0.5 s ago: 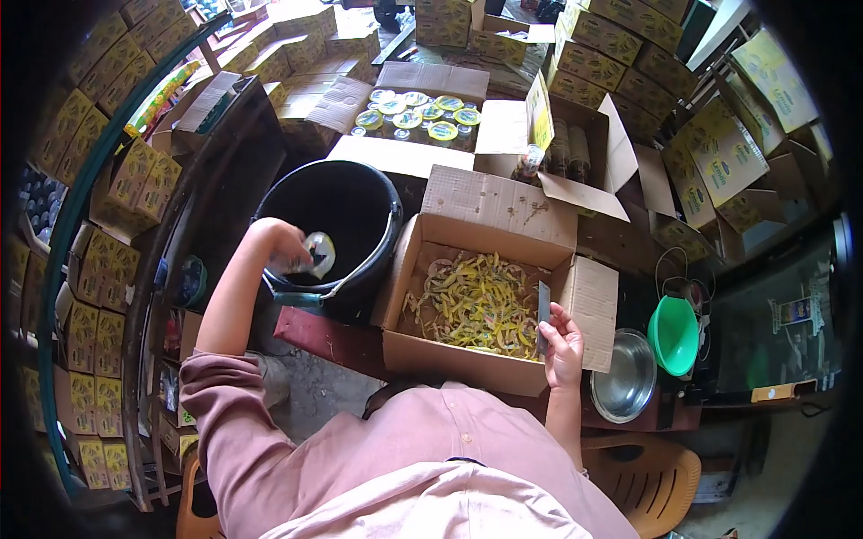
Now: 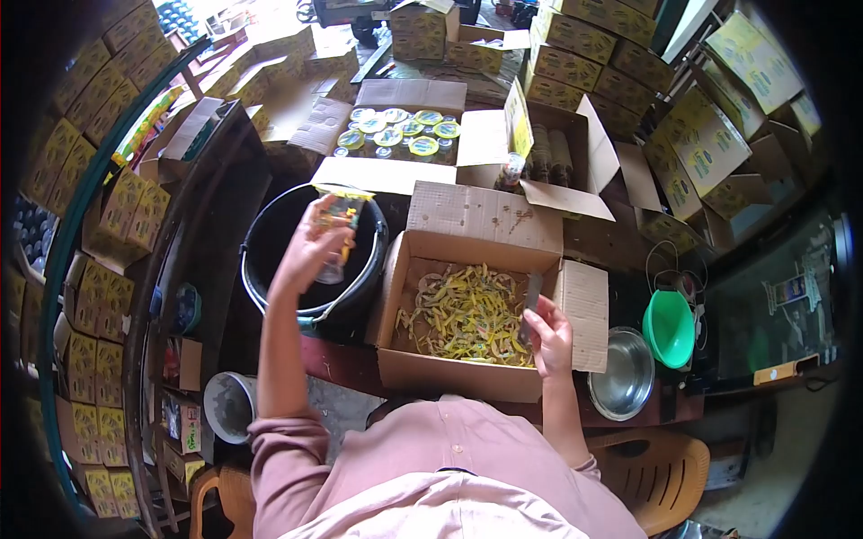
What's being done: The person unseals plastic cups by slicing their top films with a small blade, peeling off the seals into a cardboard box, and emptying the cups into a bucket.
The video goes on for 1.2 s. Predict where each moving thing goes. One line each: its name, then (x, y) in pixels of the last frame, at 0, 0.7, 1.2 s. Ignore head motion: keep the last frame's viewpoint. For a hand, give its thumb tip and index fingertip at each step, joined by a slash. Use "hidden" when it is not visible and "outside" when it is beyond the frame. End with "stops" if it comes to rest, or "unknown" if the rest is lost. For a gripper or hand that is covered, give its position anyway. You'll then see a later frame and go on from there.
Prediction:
clear plastic cup with yellow seal: (336, 232) (480, 288) (478, 291)
small metal blade: (530, 305) (522, 272) (513, 272)
left hand: (350, 232)/(338, 204) (473, 320)/(467, 265) (482, 323)/(469, 270)
right hand: (526, 315)/(533, 296) (540, 290)/(537, 274) (524, 295)/(518, 271)

